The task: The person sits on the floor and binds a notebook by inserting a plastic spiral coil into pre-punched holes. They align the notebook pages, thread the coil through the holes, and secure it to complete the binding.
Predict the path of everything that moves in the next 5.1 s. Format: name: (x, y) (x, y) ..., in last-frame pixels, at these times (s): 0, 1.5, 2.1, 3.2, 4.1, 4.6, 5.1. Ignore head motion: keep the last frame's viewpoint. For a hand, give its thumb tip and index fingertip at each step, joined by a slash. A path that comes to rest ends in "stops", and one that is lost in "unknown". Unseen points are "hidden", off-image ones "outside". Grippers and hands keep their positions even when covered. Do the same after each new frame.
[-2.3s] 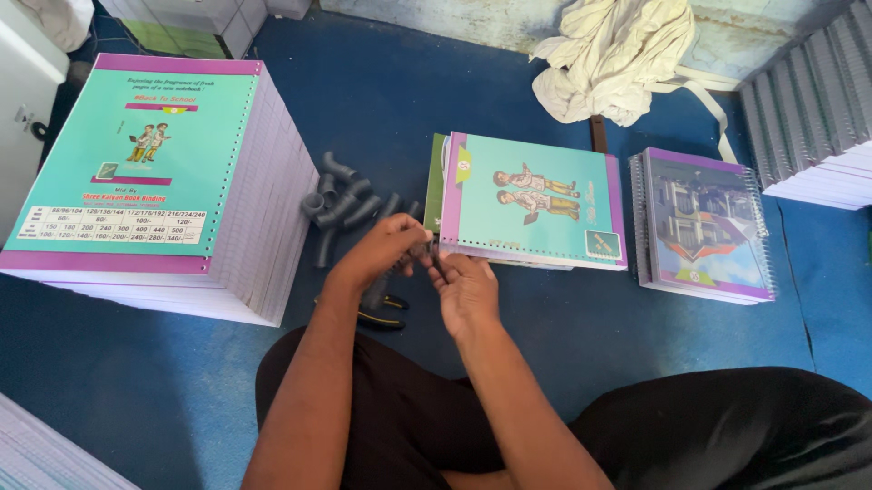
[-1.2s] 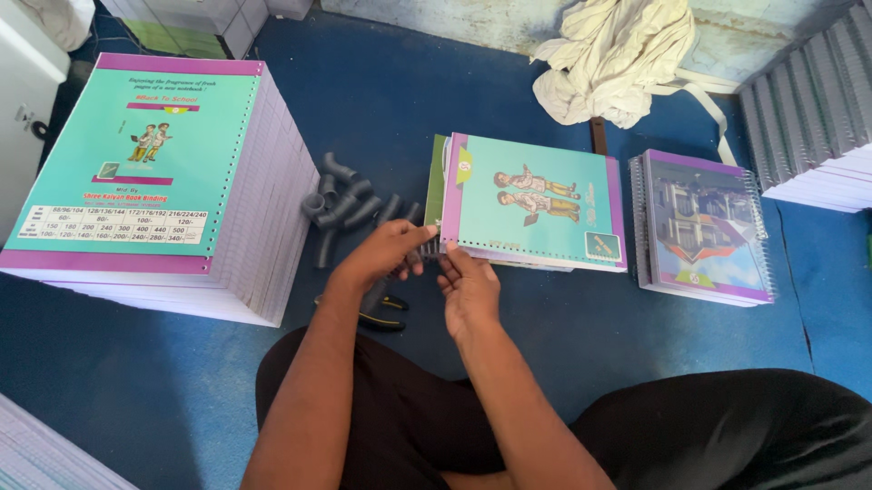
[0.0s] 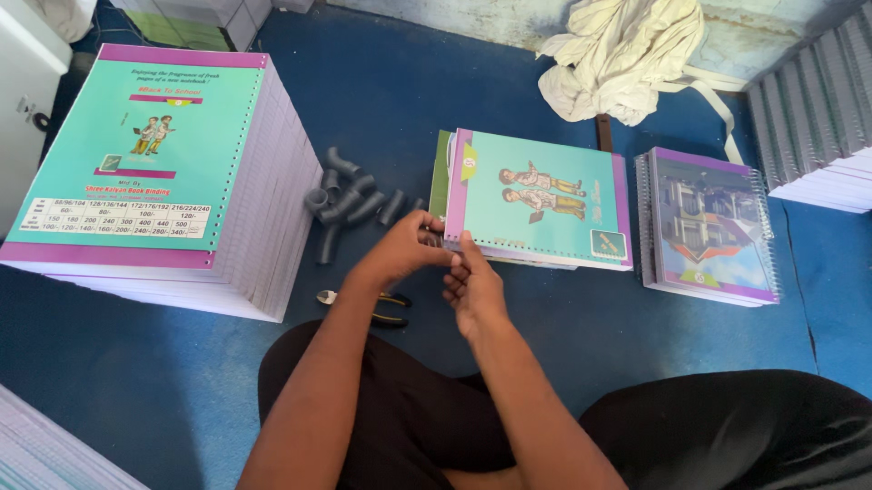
grey plastic spiral coil: (431, 244) (413, 273) (414, 273) (412, 275) (410, 273) (401, 279) (399, 274)
left hand: (455, 260)/(445, 228) (456, 241)/(448, 259) (457, 240)/(445, 257) (456, 263)/(447, 257) (455, 239)/(440, 260) (443, 236)/(433, 246) (448, 244)/(428, 239)
right hand: (467, 235)/(456, 260) (472, 233)/(458, 252) (465, 241)/(462, 258) (466, 242)/(456, 254) (467, 243)/(463, 245) stops

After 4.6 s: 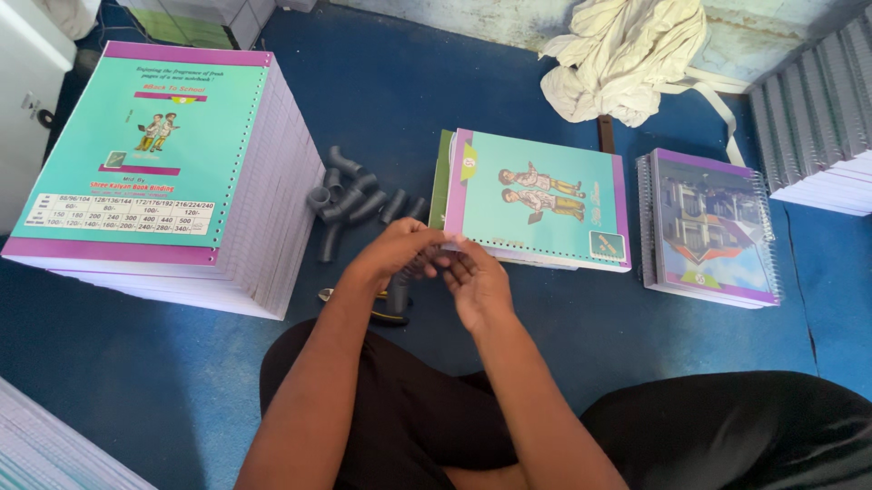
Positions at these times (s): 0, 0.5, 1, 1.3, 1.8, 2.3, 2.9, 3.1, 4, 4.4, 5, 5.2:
right hand: (465, 239)/(459, 240) (464, 233)/(461, 241) (458, 243)/(454, 240) (461, 240)/(459, 243) (470, 226)/(455, 257) (472, 236)/(456, 252) (475, 232)/(456, 258) (470, 236)/(458, 243) (474, 235)/(463, 239) (466, 242)/(467, 242) (460, 243)/(456, 246) (463, 241)/(459, 252)

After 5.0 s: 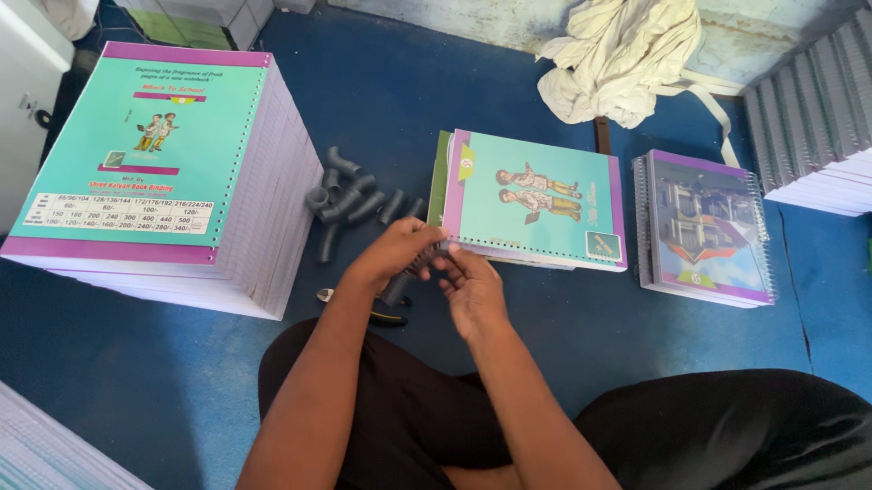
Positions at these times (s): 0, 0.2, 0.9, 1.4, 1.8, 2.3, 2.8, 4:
left hand: (444, 229)/(436, 242) (446, 228)/(438, 244) (447, 234)/(434, 239) (448, 237)/(439, 231) (446, 247)/(433, 234) (448, 244)/(432, 233) (448, 241)/(432, 235) (447, 226)/(429, 242)
right hand: (458, 245)/(455, 248) (462, 243)/(457, 253) (475, 242)/(460, 251) (476, 232)/(462, 244) (473, 231)/(453, 249) (477, 241)/(462, 250) (475, 233)/(463, 245) (455, 248)/(463, 239)

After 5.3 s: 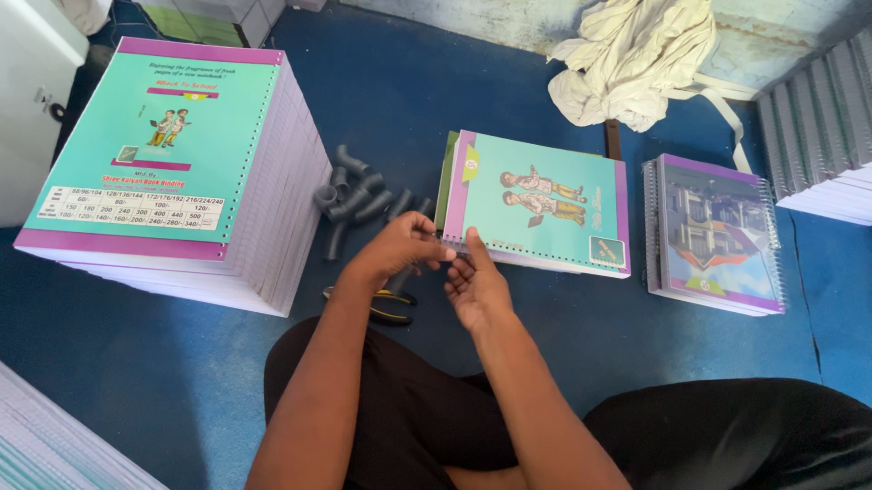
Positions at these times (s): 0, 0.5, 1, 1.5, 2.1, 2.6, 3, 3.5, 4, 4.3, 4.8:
left hand: (452, 249)/(437, 232) (452, 228)/(442, 245) (450, 248)/(437, 230) (449, 225)/(437, 240) (446, 240)/(431, 228) (448, 245)/(434, 228) (447, 231)/(437, 237) (451, 233)/(436, 237) (454, 246)/(440, 229) (452, 242)/(438, 229) (451, 236)/(435, 235)

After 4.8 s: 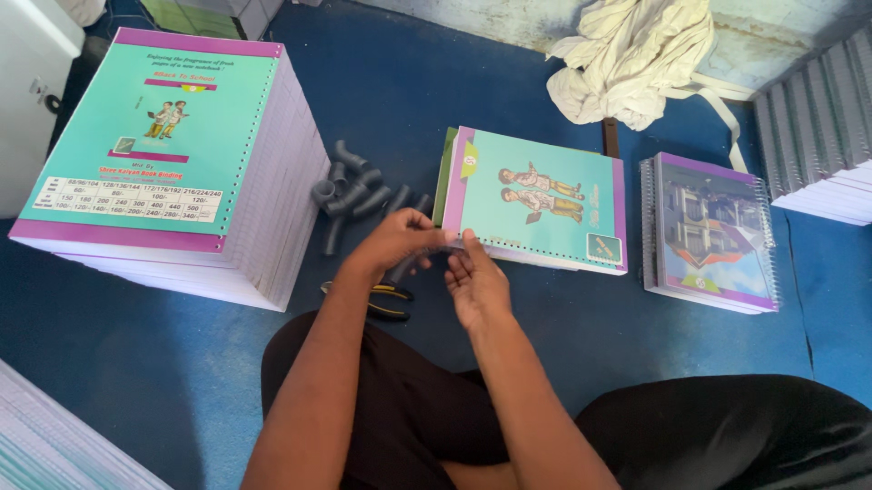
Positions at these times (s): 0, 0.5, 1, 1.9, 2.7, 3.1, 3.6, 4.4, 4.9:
grey plastic spiral coil: (416, 253) (429, 246) (441, 244) (414, 233) (415, 236) (420, 237) (417, 242) stops
left hand: (450, 233)/(433, 232) (449, 229)/(431, 228) (437, 228)/(428, 241) (453, 237)/(458, 238) (451, 231)/(451, 238) (448, 243)/(438, 239) (448, 228)/(449, 238) (455, 224)/(450, 234) (449, 243)/(424, 245)
right hand: (470, 234)/(463, 243) (481, 235)/(466, 244) (490, 239)/(472, 247) (490, 239)/(476, 254) (487, 241)/(476, 249) (489, 236)/(477, 261) (479, 250)/(485, 241) (475, 249)/(482, 239) (481, 238)/(478, 250)

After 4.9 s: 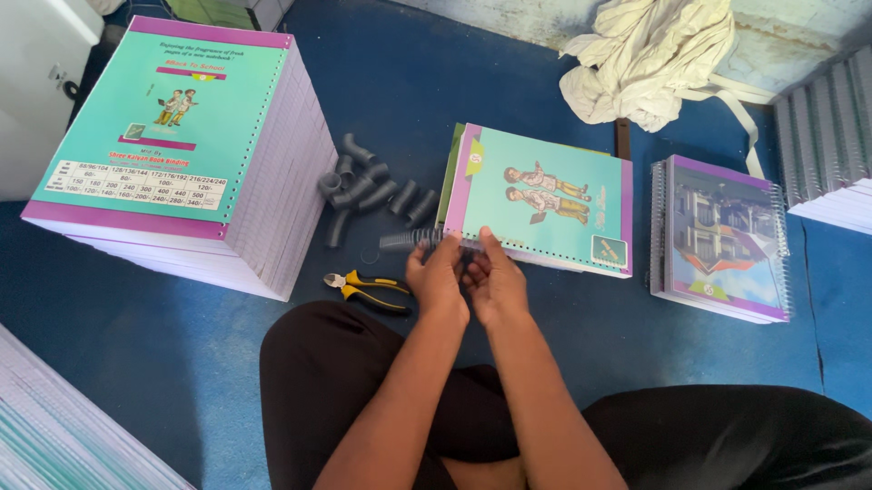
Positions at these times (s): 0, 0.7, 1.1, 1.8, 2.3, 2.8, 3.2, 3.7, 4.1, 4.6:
left hand: (455, 237)/(430, 239) (457, 233)/(456, 235) (452, 235)/(436, 238) (457, 242)/(442, 239) (458, 224)/(450, 234) (456, 233)/(445, 235) (460, 216)/(455, 223) (452, 234)/(444, 232) (455, 217)/(453, 231) (454, 232)/(444, 230)
right hand: (487, 233)/(484, 245) (507, 232)/(486, 256) (502, 236)/(490, 242) (495, 226)/(486, 252) (480, 242)/(485, 234) (486, 233)/(483, 242) (480, 247)/(486, 234) (491, 230)/(482, 248) (491, 242)/(492, 235) (495, 231)/(489, 244)

